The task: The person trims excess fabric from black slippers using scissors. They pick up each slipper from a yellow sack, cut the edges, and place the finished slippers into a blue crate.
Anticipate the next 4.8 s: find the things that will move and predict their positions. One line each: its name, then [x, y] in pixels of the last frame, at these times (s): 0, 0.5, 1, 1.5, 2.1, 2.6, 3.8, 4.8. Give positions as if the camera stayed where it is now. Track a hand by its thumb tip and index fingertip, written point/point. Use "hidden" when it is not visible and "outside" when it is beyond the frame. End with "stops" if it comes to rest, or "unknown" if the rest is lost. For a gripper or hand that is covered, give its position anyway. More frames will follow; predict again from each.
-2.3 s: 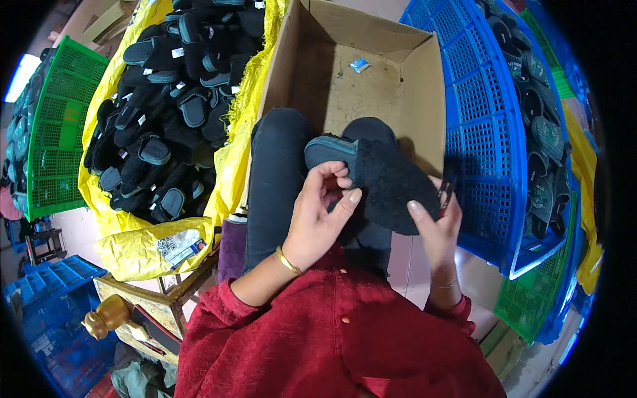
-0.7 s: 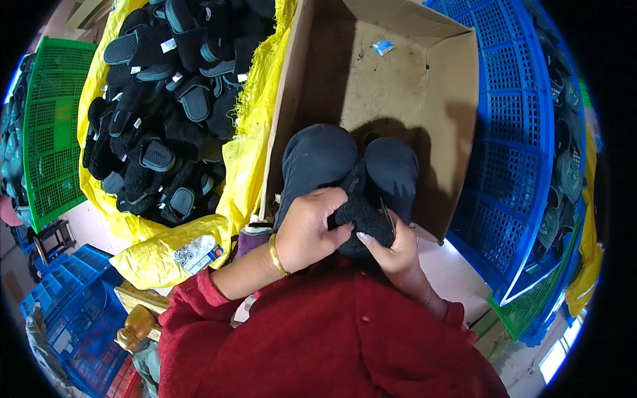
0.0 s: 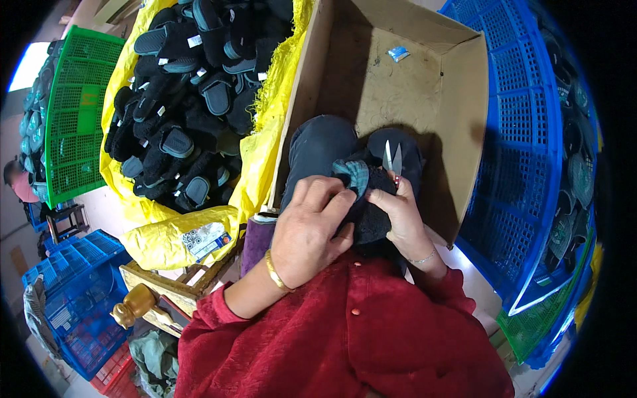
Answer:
black slipper with green plaid upper: [366, 199] [368, 211] [379, 203] [385, 207] [381, 208] [366, 211] [358, 217] [346, 195]
red-handled thread scissors: [393, 164] [409, 186] [421, 185] [425, 216] [409, 201] [394, 189] [390, 227] hidden
left hand: [344, 227]/[353, 194] [348, 245]/[363, 217] [357, 240]/[361, 213] [361, 241]/[362, 219] [360, 241]/[358, 216] [349, 239]/[337, 228] [339, 235]/[324, 217] [355, 237]/[326, 206]
right hand: [366, 191]/[365, 178] [378, 207]/[377, 190] [393, 200]/[395, 178] [400, 239]/[398, 204] [392, 239]/[388, 212] [365, 225]/[368, 194] [372, 241]/[385, 216] [355, 205]/[356, 188]

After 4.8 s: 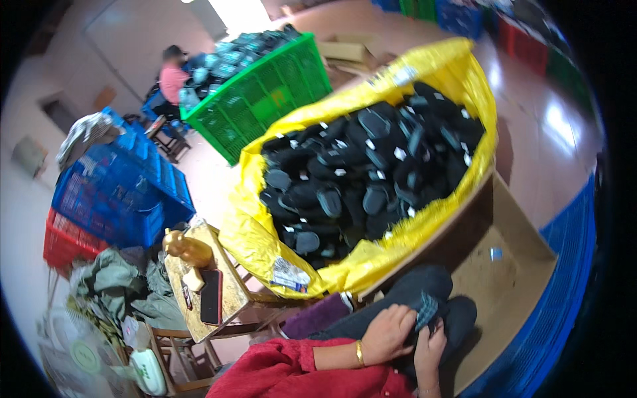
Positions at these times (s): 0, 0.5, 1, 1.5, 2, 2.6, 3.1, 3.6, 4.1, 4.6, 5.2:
black slipper with green plaid upper: [425, 316] [412, 349] [416, 351] [416, 352] [415, 350] [427, 338] [433, 343] [436, 338] [444, 324] [436, 343] [412, 348]
red-handled thread scissors: hidden hidden hidden hidden hidden [446, 340] [452, 336] [458, 332] [455, 331] [467, 351] [455, 339]
left hand: [410, 346]/[414, 314] [380, 352]/[407, 338] [390, 347]/[415, 335] [389, 345]/[407, 334] [395, 342]/[411, 334] [407, 336]/[422, 322] [415, 334]/[434, 324] [428, 330]/[439, 319] [447, 308]/[456, 299] [435, 332]/[445, 325] [375, 360]/[387, 356]
right hand: [425, 326]/[430, 318] [408, 360]/[426, 341] [406, 360]/[429, 345] [414, 353]/[432, 346] [417, 354]/[433, 347] [431, 344]/[451, 332] [427, 354]/[455, 333] [448, 334]/[464, 328] [449, 323]/[459, 326] [458, 345]/[469, 338] [452, 346]/[445, 347]

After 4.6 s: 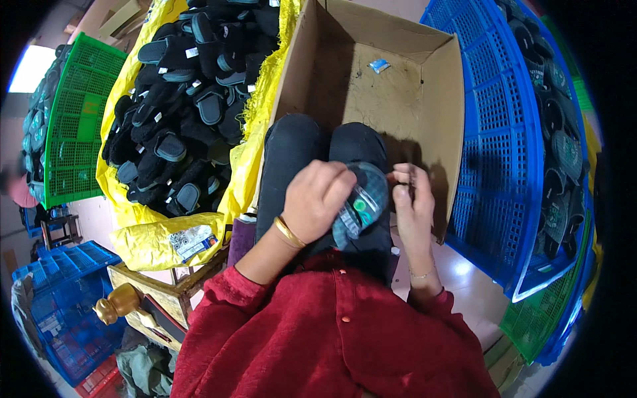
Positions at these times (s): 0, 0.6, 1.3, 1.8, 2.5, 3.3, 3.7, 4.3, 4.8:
black slipper with green plaid upper: [358, 204] [343, 221] [341, 221] [334, 221] [334, 215] [333, 209] [425, 164] hidden hidden
red-handled thread scissors: [411, 184] [387, 178] [392, 183] [393, 181] [404, 172] [406, 169] [422, 162] [444, 151] [461, 142]
black fleece slipper with white tag: [189, 191] [189, 191] [189, 191] [189, 191] [189, 191] [189, 191] [189, 191] [197, 195] [193, 167]
left hand: [346, 191]/[351, 177] [315, 261]/[323, 248] [363, 234]/[380, 214] [334, 239]/[350, 222] [288, 215]/[292, 194] [260, 186]/[284, 180] [237, 169]/[251, 164] [196, 195]/[191, 190] [198, 165]/[190, 159]
right hand: [393, 184]/[401, 167] [389, 189]/[384, 192] [382, 188]/[381, 198] [381, 187]/[386, 201] [404, 178]/[387, 188] [404, 184]/[396, 183] [478, 185]/[485, 171] [479, 152]/[471, 157] [447, 144]/[440, 144]

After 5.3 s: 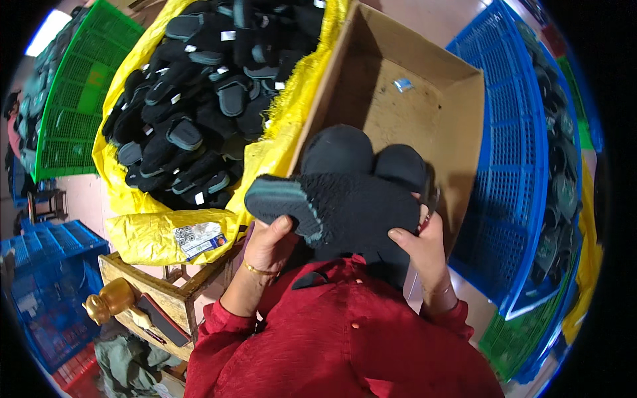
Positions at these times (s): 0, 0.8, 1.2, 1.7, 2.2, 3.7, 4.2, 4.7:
red-handled thread scissors: [431, 204] [424, 262] [429, 262] [428, 263] [445, 216] [406, 205] [421, 208] [430, 239]
black fleece slipper with white tag: [336, 209] [388, 266] [387, 265] [374, 263] [396, 246] [351, 223] [349, 222] [358, 222]
left hand: [287, 219]/[290, 187] [394, 253]/[395, 246] [392, 256]/[399, 245] [388, 215]/[386, 213] [393, 262]/[397, 208] [317, 182]/[336, 179] [326, 185]/[353, 185] [317, 173]/[337, 171]
right hand: [387, 233]/[397, 193] [397, 270]/[400, 247] [401, 271]/[404, 246] [400, 273]/[405, 245] [424, 225]/[421, 213] [390, 198]/[389, 218] [389, 224]/[396, 208] [395, 237]/[409, 224]

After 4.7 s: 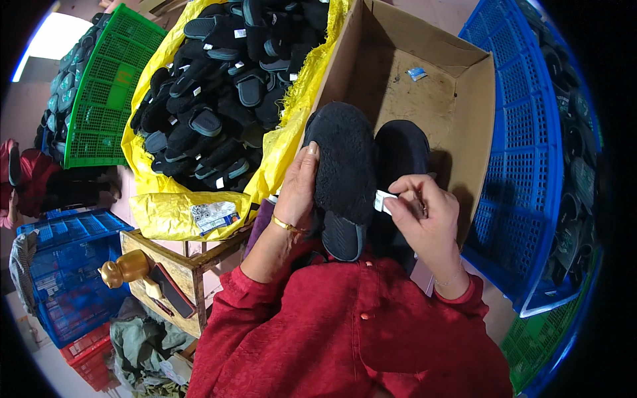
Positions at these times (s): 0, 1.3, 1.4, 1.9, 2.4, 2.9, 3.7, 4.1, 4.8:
red-handled thread scissors: [422, 204] [408, 164] [416, 156] [439, 152] [453, 150] [403, 145] [420, 141] [420, 144] [323, 131]
black fleece slipper with white tag: [344, 184] [353, 194] [363, 196] [375, 198] [380, 213] [357, 217] [371, 210] [370, 211] [275, 263]
left hand: [310, 143]/[332, 142] [338, 155]/[368, 155] [348, 155]/[367, 158] [371, 155]/[371, 159] [381, 188]/[378, 175] [250, 229]/[238, 230] [206, 240]/[186, 238] [206, 238]/[187, 233] [198, 238]/[179, 222]
right hand: [384, 202]/[398, 188] [371, 180]/[385, 159] [385, 179]/[394, 157] [411, 180]/[412, 158] [441, 161]/[441, 155] [395, 144]/[395, 141] [407, 142]/[407, 140] [407, 144]/[406, 142] [308, 151]/[303, 154]

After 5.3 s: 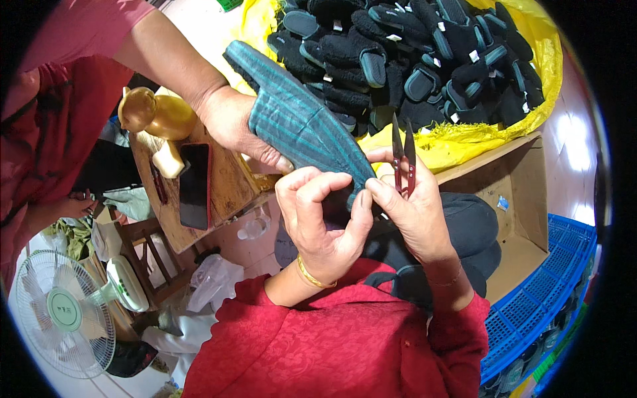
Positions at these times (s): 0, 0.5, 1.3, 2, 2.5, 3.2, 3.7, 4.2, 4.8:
red-handled thread scissors: [403, 159] [395, 164] [380, 166] [389, 170] [388, 176] [388, 178] [388, 180] [391, 182] [465, 187]
green plaid slipper: [304, 127] [302, 130] [299, 136] [298, 136] [297, 138] [298, 139] [299, 139] [303, 138] [327, 74]
left hand: [363, 194]/[339, 178] [346, 202]/[322, 181] [339, 209]/[310, 187] [331, 212]/[295, 184] [324, 210]/[290, 187] [320, 215]/[290, 188] [326, 212]/[293, 186] [329, 214]/[298, 188] [379, 219]/[375, 197]
right hand: [366, 185]/[369, 159] [353, 196]/[365, 168] [342, 200]/[362, 179] [343, 201]/[362, 178] [341, 207]/[361, 185] [346, 209]/[358, 184] [344, 206]/[363, 186] [345, 212]/[365, 186] [446, 193]/[437, 188]

